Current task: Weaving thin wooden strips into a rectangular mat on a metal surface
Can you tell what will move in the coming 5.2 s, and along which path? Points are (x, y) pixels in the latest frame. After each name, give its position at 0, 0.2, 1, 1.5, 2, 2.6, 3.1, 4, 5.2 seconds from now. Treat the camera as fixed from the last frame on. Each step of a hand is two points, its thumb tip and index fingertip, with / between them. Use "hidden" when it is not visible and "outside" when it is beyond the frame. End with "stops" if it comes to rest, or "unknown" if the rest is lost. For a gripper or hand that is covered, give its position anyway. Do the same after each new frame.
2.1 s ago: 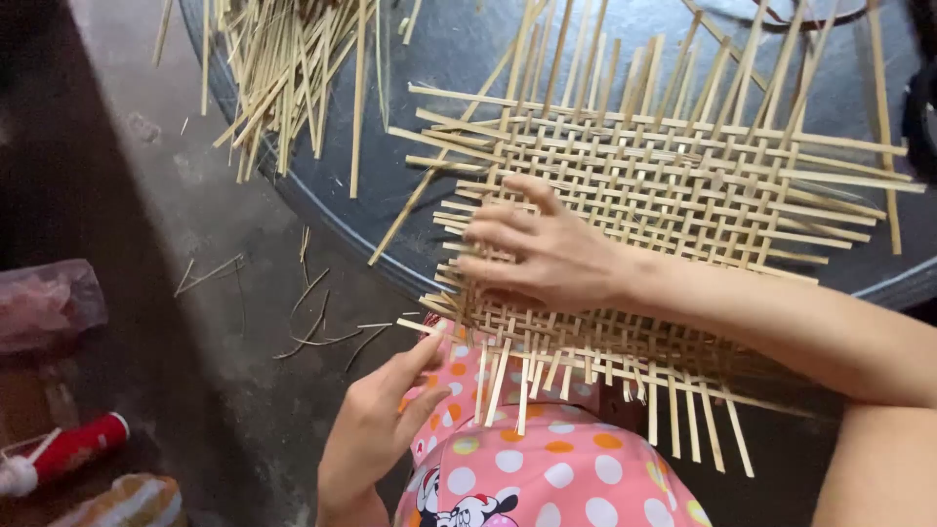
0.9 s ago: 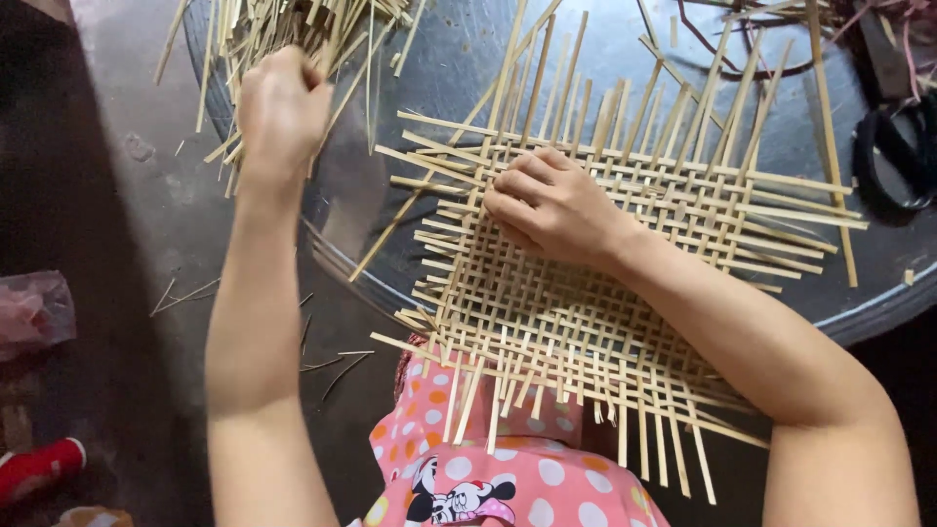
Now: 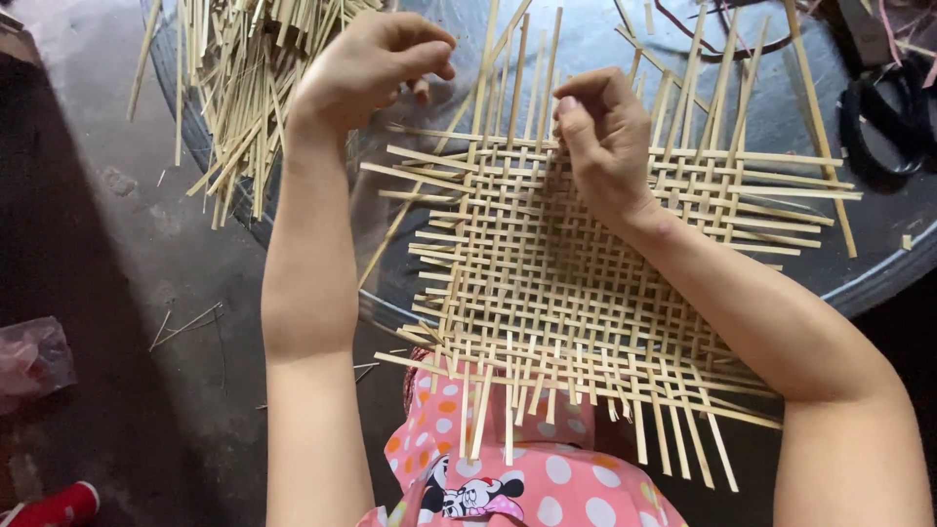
long thin bamboo strip: hidden hidden (420, 67) (424, 45) (344, 184) (165, 268) (237, 256) (217, 291) (334, 141)
left hand: (449, 51)/(456, 53) (429, 73)/(439, 74) (430, 94)/(384, 106) (434, 71)/(429, 87) (346, 56)/(339, 6) (342, 371)/(350, 349) (357, 363)/(401, 317) (360, 351)/(387, 293) (363, 367)/(402, 349)
right hand: (564, 102)/(560, 101) (566, 101)/(563, 99) (497, 171)/(514, 182) (495, 187)/(491, 171) (498, 194)/(489, 172) (488, 213)/(457, 206) (492, 224)/(463, 224) (488, 228)/(452, 216) (499, 202)/(476, 200)

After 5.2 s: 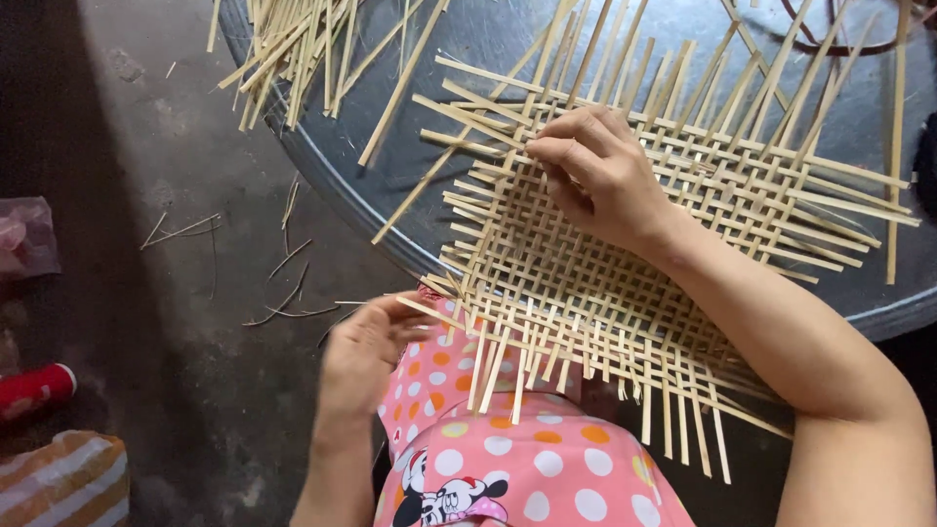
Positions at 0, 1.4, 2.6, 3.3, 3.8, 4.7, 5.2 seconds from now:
left hand: (379, 308)/(418, 296) (358, 224)/(453, 182) (478, 256)/(488, 177) (554, 291)/(515, 188) (562, 294)/(521, 194) (381, 252)/(443, 175) (391, 315)/(409, 216)
right hand: (548, 162)/(526, 156) (505, 264)/(474, 245) (525, 265)/(486, 245) (520, 272)/(480, 246) (524, 274)/(487, 248) (524, 255)/(487, 241) (517, 257)/(475, 235)

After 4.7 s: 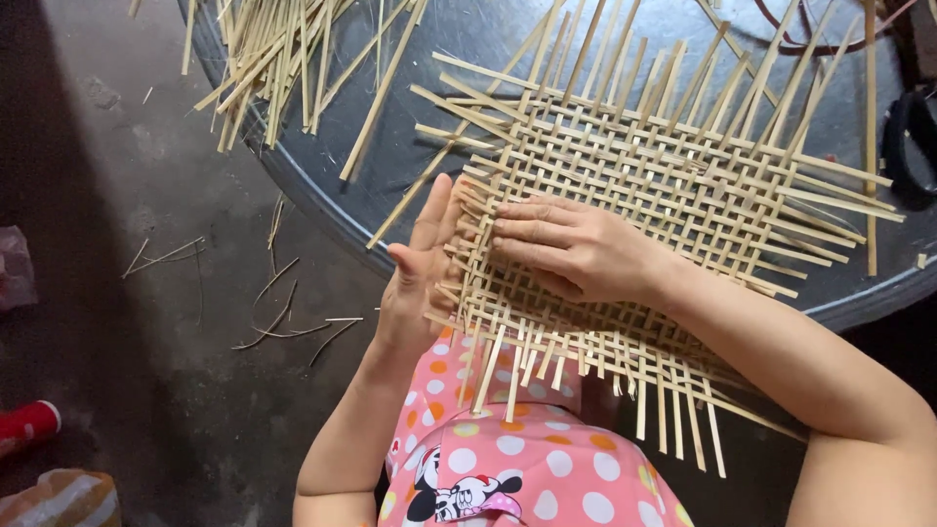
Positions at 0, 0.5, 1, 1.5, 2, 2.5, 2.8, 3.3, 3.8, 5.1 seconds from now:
woven bamboo mat: (618, 234) (619, 235) (620, 235) (620, 239) (603, 250) (647, 231) (639, 236) (636, 236) (639, 233) (635, 227)
left hand: (388, 254)/(447, 179) (395, 318)/(411, 220) (467, 293)/(422, 230) (468, 290)/(434, 240) (413, 295)/(378, 252) (475, 330)/(471, 311) (496, 324)/(498, 322) (493, 326)/(498, 320) (488, 307)/(493, 315) (475, 331)/(492, 316)
right hand: (526, 259)/(489, 245) (519, 261)/(477, 238) (521, 262)/(482, 239) (608, 171)/(579, 162) (711, 280)/(684, 218) (741, 463)/(726, 392) (720, 380)/(699, 362) (705, 379)/(691, 359) (708, 365)/(720, 376) (700, 366)/(698, 361)

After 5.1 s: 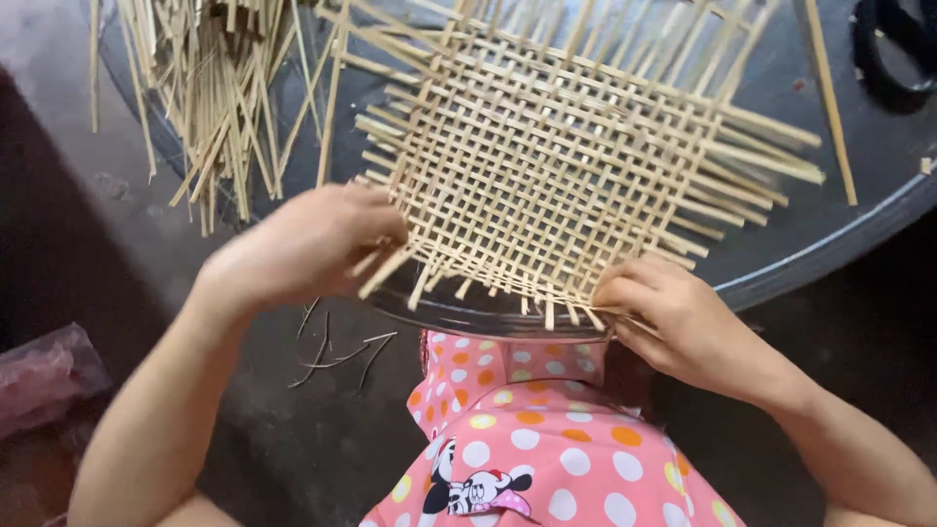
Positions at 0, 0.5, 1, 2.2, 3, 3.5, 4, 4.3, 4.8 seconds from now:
woven bamboo mat: (545, 168) (547, 166) (557, 174) (561, 145) (556, 155) (541, 172) (550, 161) stops
left hand: (376, 260)/(394, 248) (417, 250)/(432, 242) (424, 261)/(450, 251) (446, 215)/(448, 227) (386, 245)/(436, 230) (358, 235)/(359, 192) (374, 226)/(392, 222) (393, 213)/(390, 216) (402, 203)/(398, 208)
right hand: (603, 318)/(600, 311) (644, 367)/(706, 350) (572, 386)/(571, 307) (608, 268)/(596, 275) (600, 276)/(597, 279) (610, 293)/(599, 286) (603, 295)/(595, 288) (600, 289)/(595, 289) (604, 281)/(596, 287)

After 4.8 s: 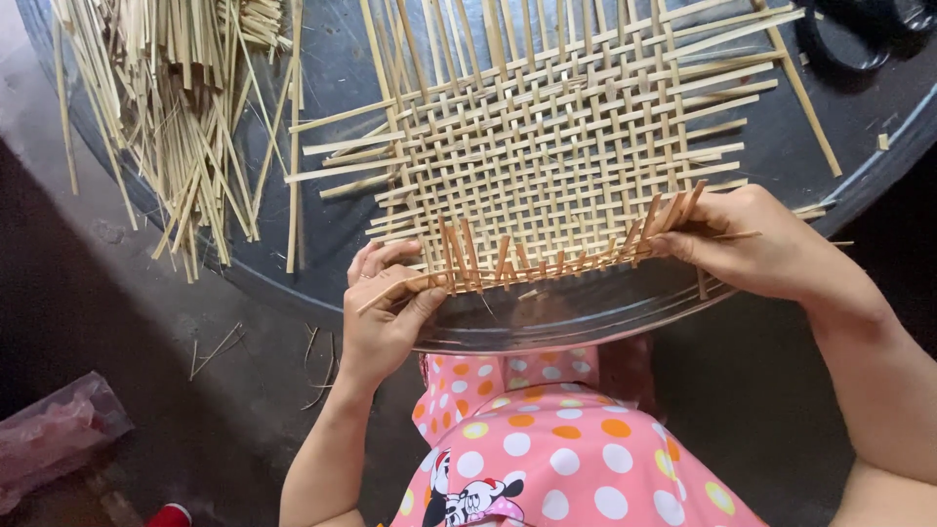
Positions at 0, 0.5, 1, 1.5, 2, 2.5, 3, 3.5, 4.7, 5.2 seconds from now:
woven bamboo mat: (539, 168) (543, 165) (540, 161) (536, 181) (536, 184) (604, 181) (574, 225) (572, 233) (563, 211) (535, 217)
left hand: (444, 288)/(443, 292) (442, 282)/(427, 298) (442, 278)/(430, 296) (434, 334)/(420, 285) (432, 330)/(448, 310) (611, 450)/(579, 364) (453, 314)/(463, 263) (455, 279)/(462, 213) (428, 405)/(450, 394) (471, 358)/(464, 330)
right hand: (655, 241)/(651, 249) (651, 236)/(639, 231) (647, 232)/(633, 230) (666, 282)/(652, 265) (746, 316)/(778, 265) (735, 352)/(729, 265) (685, 306)/(706, 239) (684, 286)/(718, 218) (573, 44)/outside (501, 62)/(498, 8)

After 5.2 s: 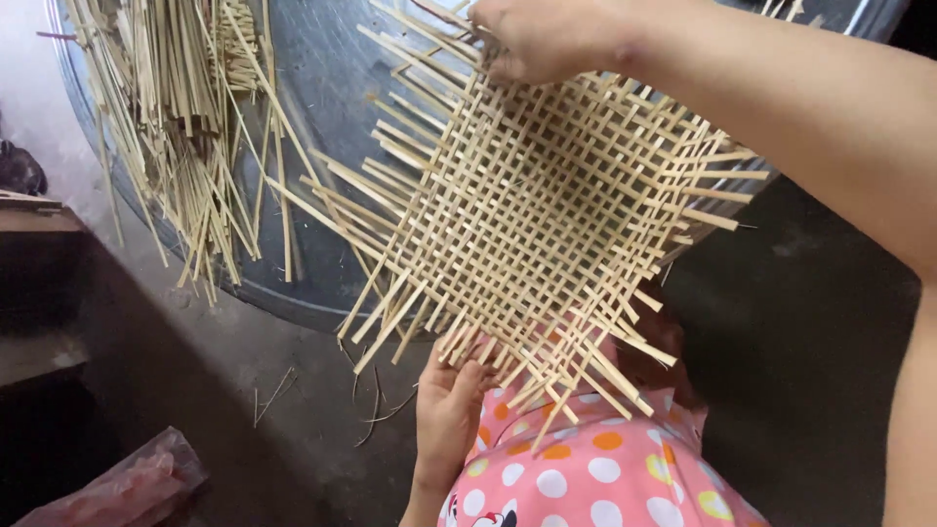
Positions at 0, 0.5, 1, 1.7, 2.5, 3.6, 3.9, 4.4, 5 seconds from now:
woven bamboo mat: (534, 220) (548, 244) (508, 268) (421, 292) (433, 146) (432, 141) (430, 143) (428, 149) (430, 155)
left hand: (478, 361)/(472, 334) (438, 363)/(429, 334) (344, 365)/(341, 328) (256, 379)/(252, 349) (182, 133)/(224, 106) (342, 326)/(328, 282) (372, 341)/(334, 314) (403, 310)/(412, 314) (397, 308)/(414, 314)

